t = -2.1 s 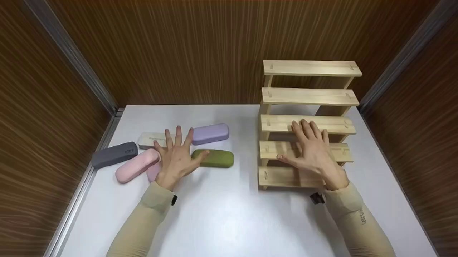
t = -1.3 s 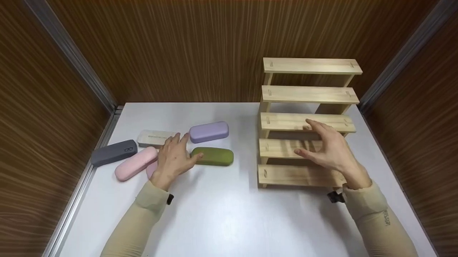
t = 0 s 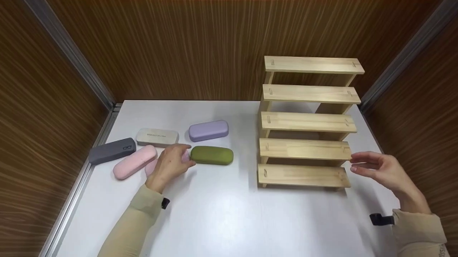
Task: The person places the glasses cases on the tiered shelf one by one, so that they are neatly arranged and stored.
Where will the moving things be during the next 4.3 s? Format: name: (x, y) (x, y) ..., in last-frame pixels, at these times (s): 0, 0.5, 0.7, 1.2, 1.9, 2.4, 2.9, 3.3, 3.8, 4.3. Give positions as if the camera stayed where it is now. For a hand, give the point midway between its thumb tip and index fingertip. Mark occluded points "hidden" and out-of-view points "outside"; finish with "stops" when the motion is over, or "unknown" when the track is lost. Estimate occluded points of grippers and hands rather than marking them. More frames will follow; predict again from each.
olive green glasses case: (212, 155) (212, 155) (212, 155) (212, 155) (213, 155) (213, 153) (215, 146) (223, 137) (239, 125) (260, 107)
left hand: (196, 153) (207, 154) (209, 154) (212, 154) (215, 154) (215, 151) (216, 145) (222, 136) (237, 125) (256, 108)
right hand: (354, 162) (352, 172) (351, 172) (345, 173) stops

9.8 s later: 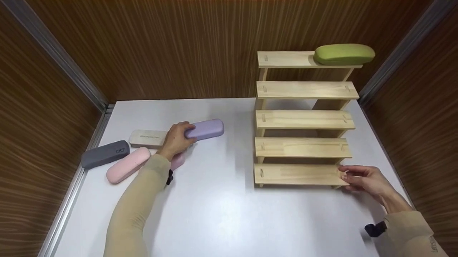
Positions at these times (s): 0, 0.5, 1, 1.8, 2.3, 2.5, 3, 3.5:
lavender glasses case: (204, 129) (204, 130) (204, 129) (202, 128) (200, 118) (200, 114) (209, 96) (230, 75)
left hand: (200, 132) (201, 130) (200, 129) (198, 127) (196, 118) (196, 114) (205, 96) (223, 76)

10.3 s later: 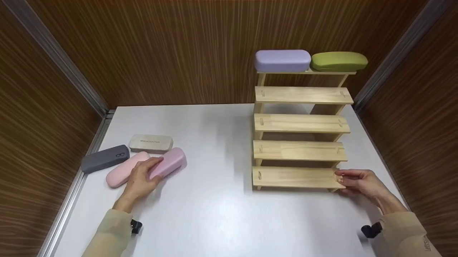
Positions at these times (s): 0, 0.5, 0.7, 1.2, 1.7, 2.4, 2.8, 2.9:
lilac-pink glasses case: (165, 166) (172, 158) (177, 153) (197, 138) (217, 126) (265, 111) (291, 103) (297, 101)
left hand: (166, 166) (174, 158) (180, 152) (200, 137) (218, 127) (263, 112) (289, 102) (294, 101)

